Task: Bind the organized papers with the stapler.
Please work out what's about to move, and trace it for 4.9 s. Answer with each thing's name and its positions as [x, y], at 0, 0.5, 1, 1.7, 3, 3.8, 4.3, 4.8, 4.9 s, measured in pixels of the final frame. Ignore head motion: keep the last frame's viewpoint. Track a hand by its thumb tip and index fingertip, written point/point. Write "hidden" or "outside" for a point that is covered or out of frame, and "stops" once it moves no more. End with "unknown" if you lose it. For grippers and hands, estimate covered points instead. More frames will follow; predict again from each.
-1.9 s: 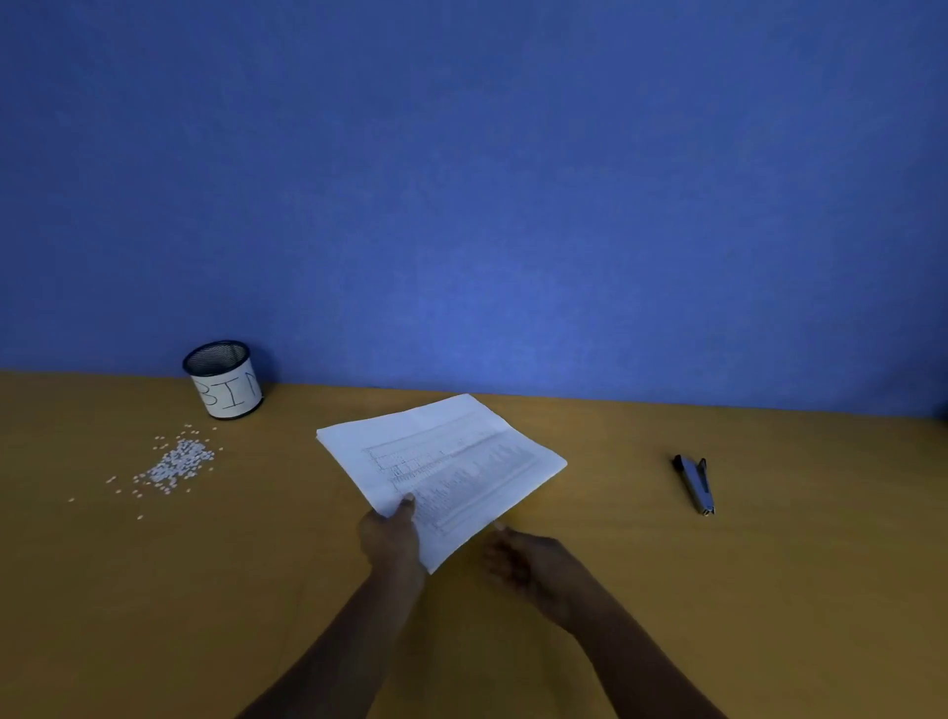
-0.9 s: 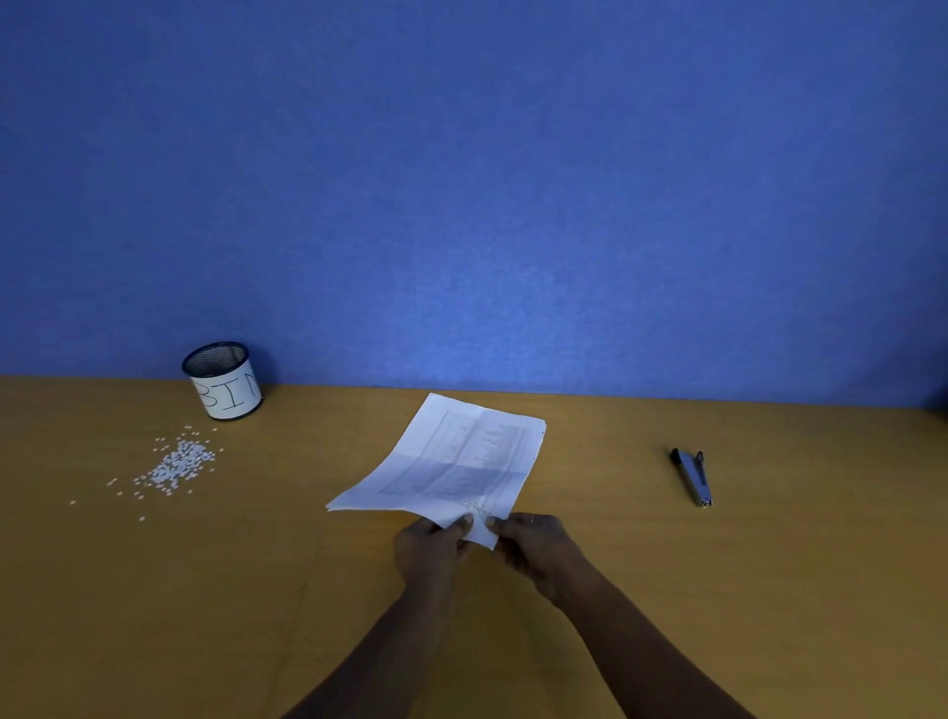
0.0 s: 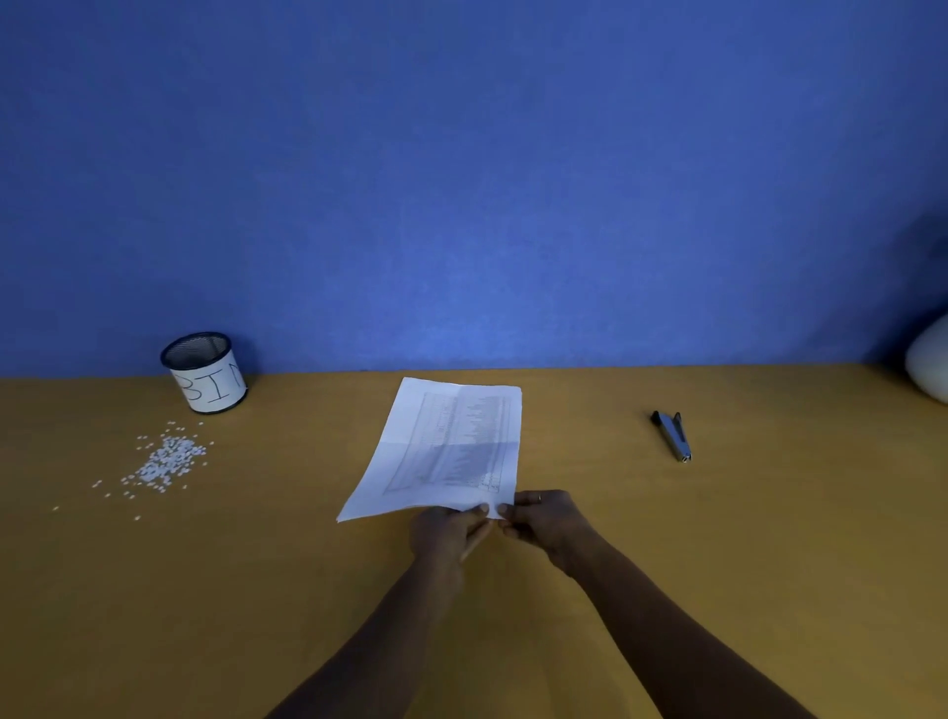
stack of printed white papers: [446, 449] [449, 451] [489, 435] [508, 424] [517, 442] stops
blue and black stapler: [673, 436] [673, 436] [673, 436] [673, 427] [614, 478] [616, 491] [613, 501] stops
left hand: [492, 509]/[476, 496] [500, 508]/[488, 499] [546, 484]/[536, 478] [559, 474]/[541, 459] [566, 492]/[558, 488] [567, 495]/[554, 485] [565, 496]/[555, 487] [558, 491]/[542, 484] [557, 494]/[542, 486]
right hand: [495, 512]/[496, 508] [509, 500]/[508, 511] [617, 472]/[618, 471] [673, 438]/[674, 425] [575, 483]/[579, 483] [581, 474]/[587, 485] [571, 487]/[569, 490] [566, 494]/[571, 490] [566, 494]/[572, 490]

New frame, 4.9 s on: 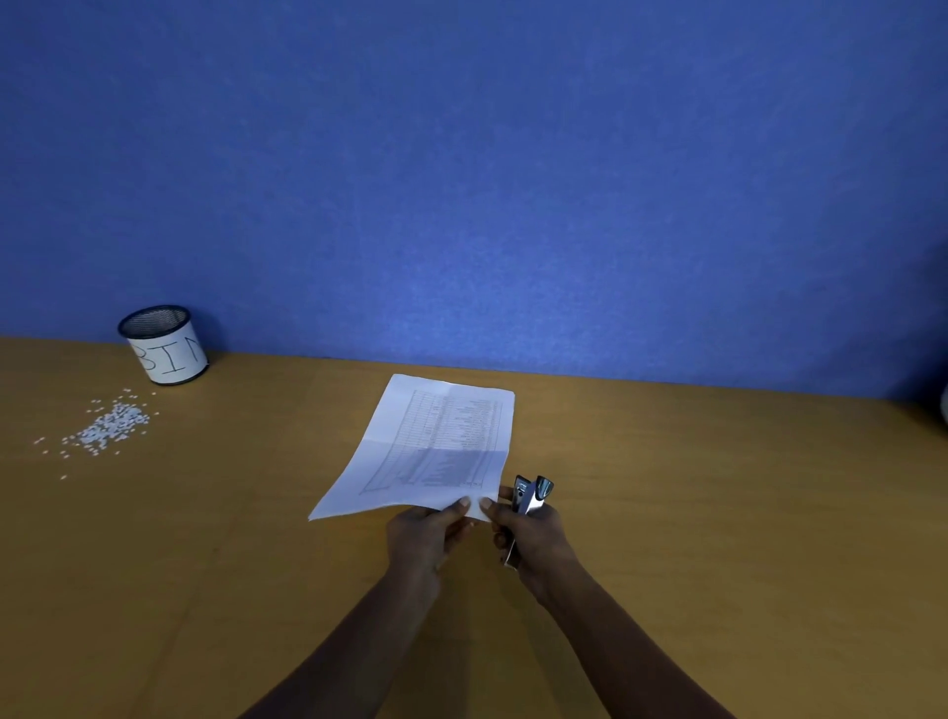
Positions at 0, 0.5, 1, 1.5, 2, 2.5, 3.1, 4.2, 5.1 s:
blue and black stapler: [521, 514] [510, 549] [504, 545] [497, 548] stops
left hand: [470, 503]/[458, 492] [471, 503]/[462, 495] [472, 502]/[461, 496] [471, 506]/[459, 495] [468, 493]/[459, 497] [469, 498]/[459, 494] [479, 483]/[479, 497] [494, 497]/[484, 491] [470, 479]/[484, 496]
right hand: [478, 504]/[485, 500] [504, 484]/[475, 519] [484, 479]/[470, 508] [471, 489]/[469, 515] [466, 492]/[460, 511] [466, 496]/[462, 513] [461, 497]/[459, 518] [458, 499]/[460, 511] [462, 492]/[457, 511]

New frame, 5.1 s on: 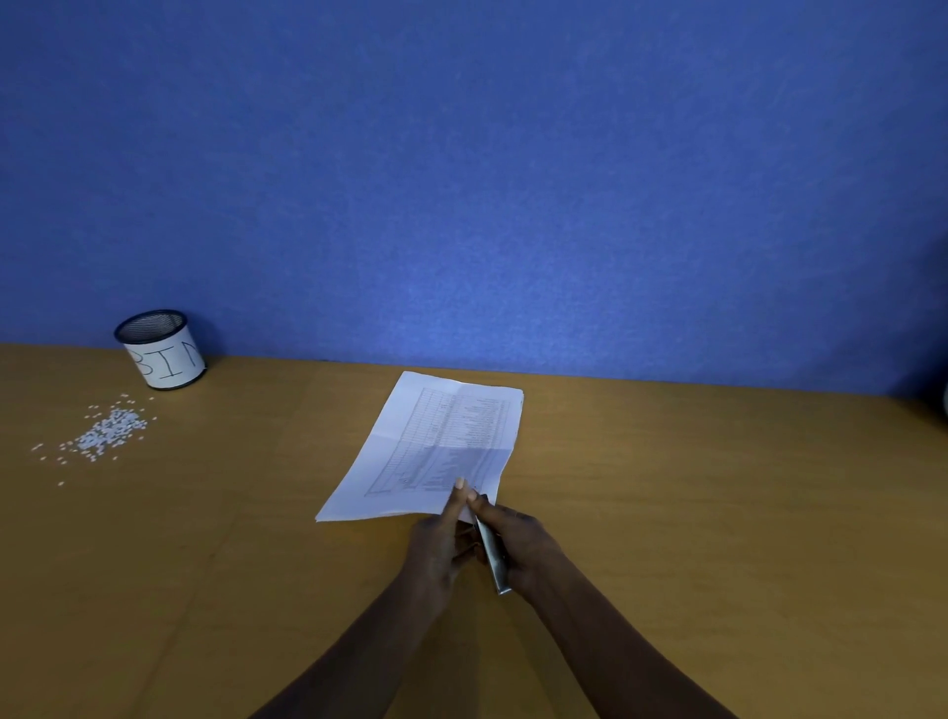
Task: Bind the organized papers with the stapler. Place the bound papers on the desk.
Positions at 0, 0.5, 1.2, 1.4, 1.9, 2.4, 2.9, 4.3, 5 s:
stack of printed white papers: [440, 446] [436, 441] [429, 438] [425, 439] [419, 438] [420, 419] [400, 378] [446, 476] [440, 475]
blue and black stapler: [492, 547] [489, 540] [499, 528] [514, 515] [581, 479] [583, 475] [592, 487] hidden hidden
left hand: [467, 482]/[482, 499] [455, 491]/[469, 500] [452, 501]/[443, 496] [442, 499]/[433, 499] [427, 497]/[412, 494] [410, 460]/[406, 459] [405, 340]/[388, 356] [459, 274]/[499, 310] [459, 272]/[502, 302]
right hand: [459, 495]/[455, 514] [471, 482]/[455, 512] [489, 492]/[476, 514] [509, 508]/[501, 513] [592, 494]/[591, 474] [579, 480]/[591, 456] [480, 409]/[464, 403] [460, 309]/[483, 297] [482, 300]/[481, 295]

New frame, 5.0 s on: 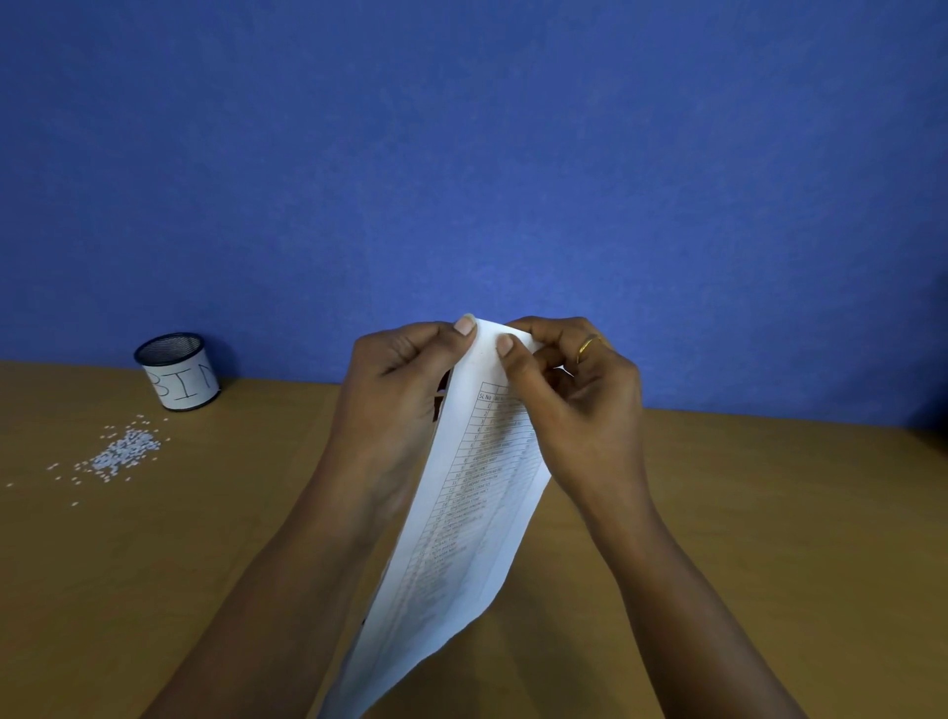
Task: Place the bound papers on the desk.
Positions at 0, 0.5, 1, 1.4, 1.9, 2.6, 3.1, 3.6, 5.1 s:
stack of printed white papers: [456, 508] [459, 513] [488, 501] [489, 494] [478, 492] [484, 488] [488, 491] [484, 489] [479, 478]
left hand: [478, 310]/[520, 341] [477, 308]/[518, 340] [454, 303]/[491, 340] [469, 324]/[472, 298] [481, 316]/[471, 329] [490, 315]/[490, 331] [501, 327]/[496, 329] [495, 332]/[496, 330] [451, 341]/[469, 313]
right hand: [499, 336]/[498, 331] [493, 337]/[496, 329] [443, 370]/[469, 329] [509, 330]/[479, 338] [504, 338]/[482, 366] [508, 338]/[488, 375] [510, 341]/[487, 360] [507, 342]/[483, 364] [479, 364]/[447, 324]

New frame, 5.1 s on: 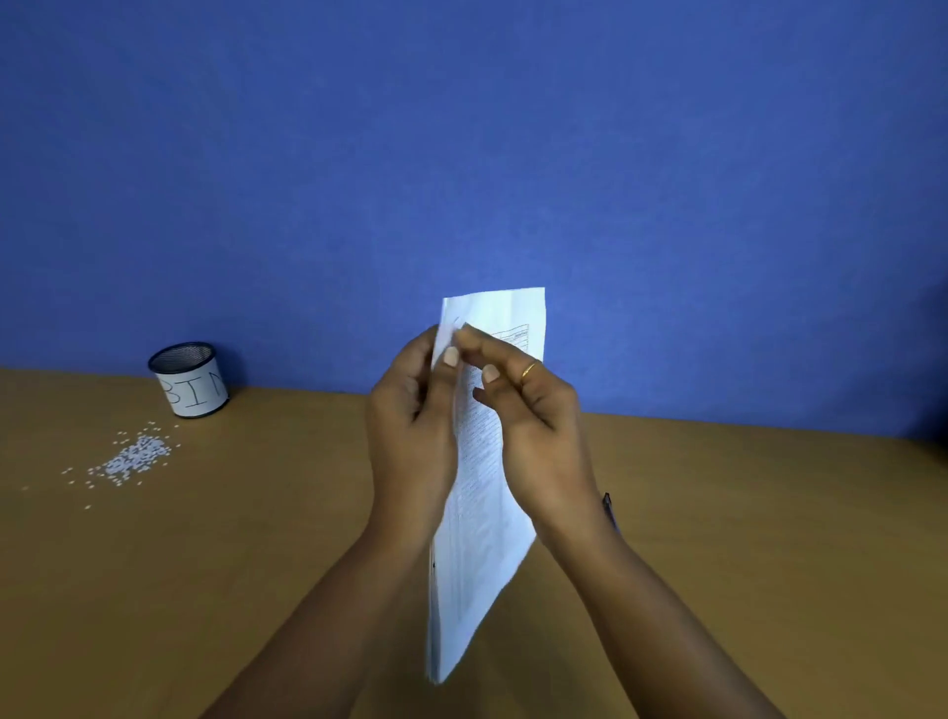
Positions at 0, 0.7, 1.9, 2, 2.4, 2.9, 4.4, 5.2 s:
stack of printed white papers: [480, 474] [486, 428] [485, 441] [480, 453] [476, 491] [477, 488] [482, 479] [482, 479]
blue and black stapler: [609, 510] [609, 510] [609, 510] [609, 510] [609, 510] [609, 510] [585, 495] [583, 483]
left hand: [455, 346]/[471, 319] [416, 325]/[439, 305] [414, 490]/[420, 467] [409, 499]/[413, 475] [407, 527]/[406, 503] [416, 526]/[414, 502] [458, 552]/[435, 493] [458, 551]/[434, 493]
right hand: [481, 367]/[451, 329] [551, 442]/[549, 417] [565, 491]/[551, 492] [559, 496]/[545, 502] [547, 517]/[542, 519] [543, 510]/[556, 496] [586, 517]/[587, 490] [571, 500]/[579, 471]

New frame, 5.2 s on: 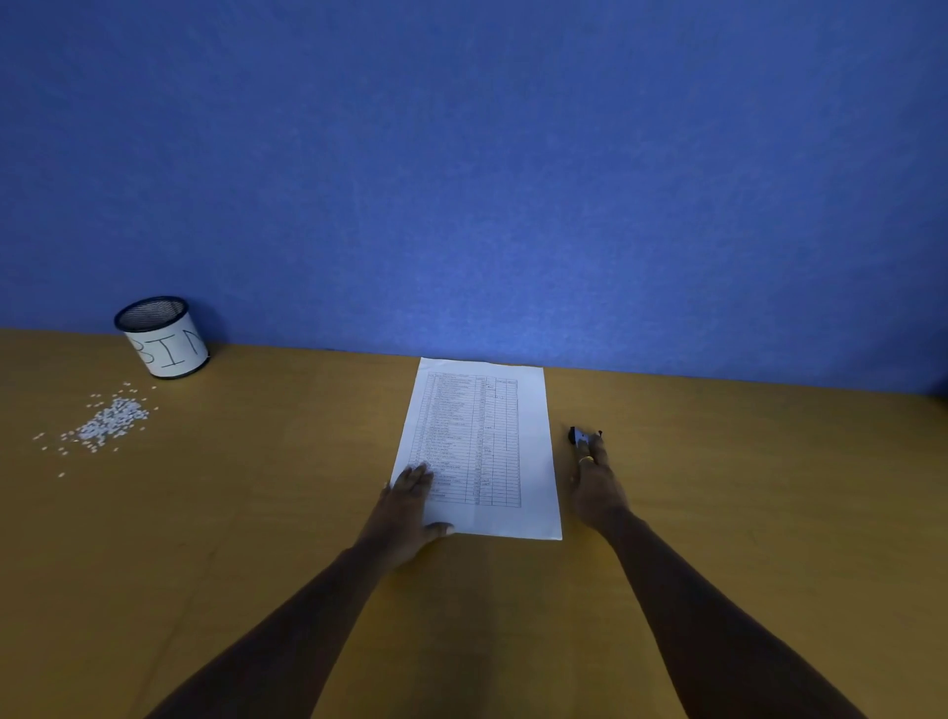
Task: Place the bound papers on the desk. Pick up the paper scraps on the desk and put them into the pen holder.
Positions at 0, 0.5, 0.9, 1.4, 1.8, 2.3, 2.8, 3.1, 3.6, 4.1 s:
left hand: [453, 518]/[429, 457] [452, 517]/[430, 460] [429, 506]/[409, 462] [347, 507]/[329, 465] [191, 489]/[182, 453] [34, 467]/[41, 435] [22, 441]/[19, 410] [35, 424]/[40, 402] [27, 418]/[56, 402] [27, 417]/[57, 400]
right hand: [574, 465]/[583, 434] [563, 473]/[569, 470] [541, 480]/[561, 460] [469, 471]/[490, 441] [324, 473]/[353, 440] [147, 457]/[184, 425] [112, 431]/[135, 400] [97, 426]/[119, 395] [99, 426]/[126, 425] [120, 417]/[128, 416]

